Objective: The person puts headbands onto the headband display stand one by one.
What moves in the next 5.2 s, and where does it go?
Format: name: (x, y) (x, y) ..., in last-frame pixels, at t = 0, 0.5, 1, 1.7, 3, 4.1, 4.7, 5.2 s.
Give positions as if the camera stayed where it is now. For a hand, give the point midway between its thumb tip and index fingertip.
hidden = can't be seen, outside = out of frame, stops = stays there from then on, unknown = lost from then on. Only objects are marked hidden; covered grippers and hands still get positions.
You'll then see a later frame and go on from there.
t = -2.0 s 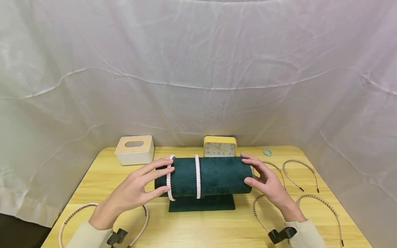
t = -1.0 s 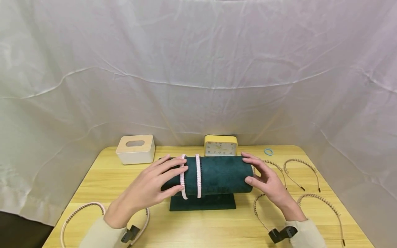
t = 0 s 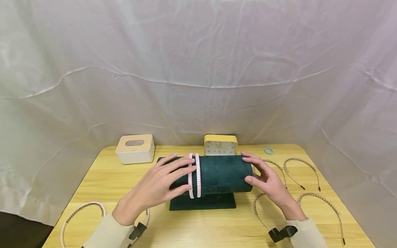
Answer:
pale pink toothed headband: (148, 214) (148, 214) (148, 214) (148, 214) (148, 214) (130, 199) (130, 197) (130, 195)
left hand: (194, 178) (194, 179) (192, 176) (153, 167) (128, 199) (130, 201) (129, 200) (129, 197)

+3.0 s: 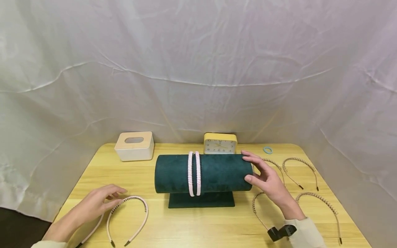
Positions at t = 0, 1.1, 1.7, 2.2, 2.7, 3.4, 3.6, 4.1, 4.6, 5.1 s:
pale pink toothed headband: (131, 198) (130, 197) (130, 195) (130, 193) (130, 189) (129, 186) (128, 186) (128, 185) (128, 179) (130, 178)
left hand: (127, 197) (129, 199) (128, 197) (128, 194) (127, 192) (126, 191) (126, 190) (126, 189) (125, 182) (129, 181)

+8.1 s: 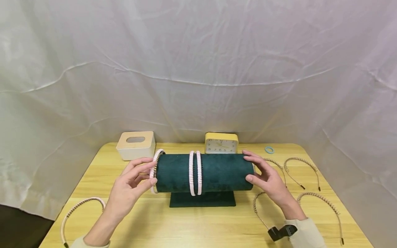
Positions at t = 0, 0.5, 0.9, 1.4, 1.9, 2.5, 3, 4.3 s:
pale pink toothed headband: (152, 172) (154, 172) (156, 171) (156, 173) (158, 173) (162, 173) (166, 173) (174, 173)
left hand: (157, 171) (159, 172) (158, 170) (158, 170) (160, 171) (164, 172) (169, 172) (178, 172)

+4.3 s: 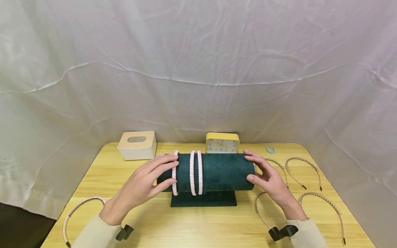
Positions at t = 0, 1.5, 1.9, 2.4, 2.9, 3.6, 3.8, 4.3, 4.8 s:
pale pink toothed headband: (174, 173) (187, 173) stops
left hand: (178, 172) (192, 172) (194, 172) (191, 170) (191, 170) (177, 170) (161, 169) (117, 178) (92, 189)

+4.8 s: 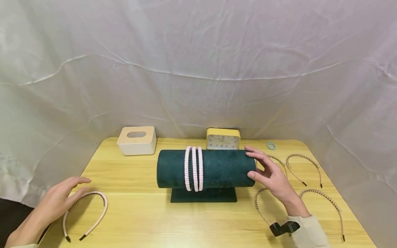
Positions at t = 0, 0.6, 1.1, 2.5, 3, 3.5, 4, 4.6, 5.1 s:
pale pink toothed headband: (87, 194) (87, 194) (83, 195) (82, 186) (82, 192) (79, 191) (79, 189) (78, 194) (81, 187)
left hand: (92, 185) (90, 195) (90, 197) (90, 188) (90, 190) (88, 190) (91, 188) (96, 190) (99, 180)

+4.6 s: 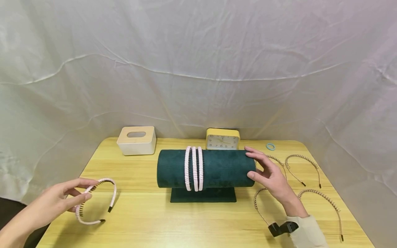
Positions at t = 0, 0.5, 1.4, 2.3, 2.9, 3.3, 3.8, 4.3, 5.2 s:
pale pink toothed headband: (86, 191) (91, 183) (119, 172) (142, 167) (155, 166) (158, 167) (158, 168) (158, 169) (165, 169)
left hand: (96, 190) (99, 180) (122, 171) (148, 164) (161, 162) (163, 162) (164, 166) (162, 171) (169, 171)

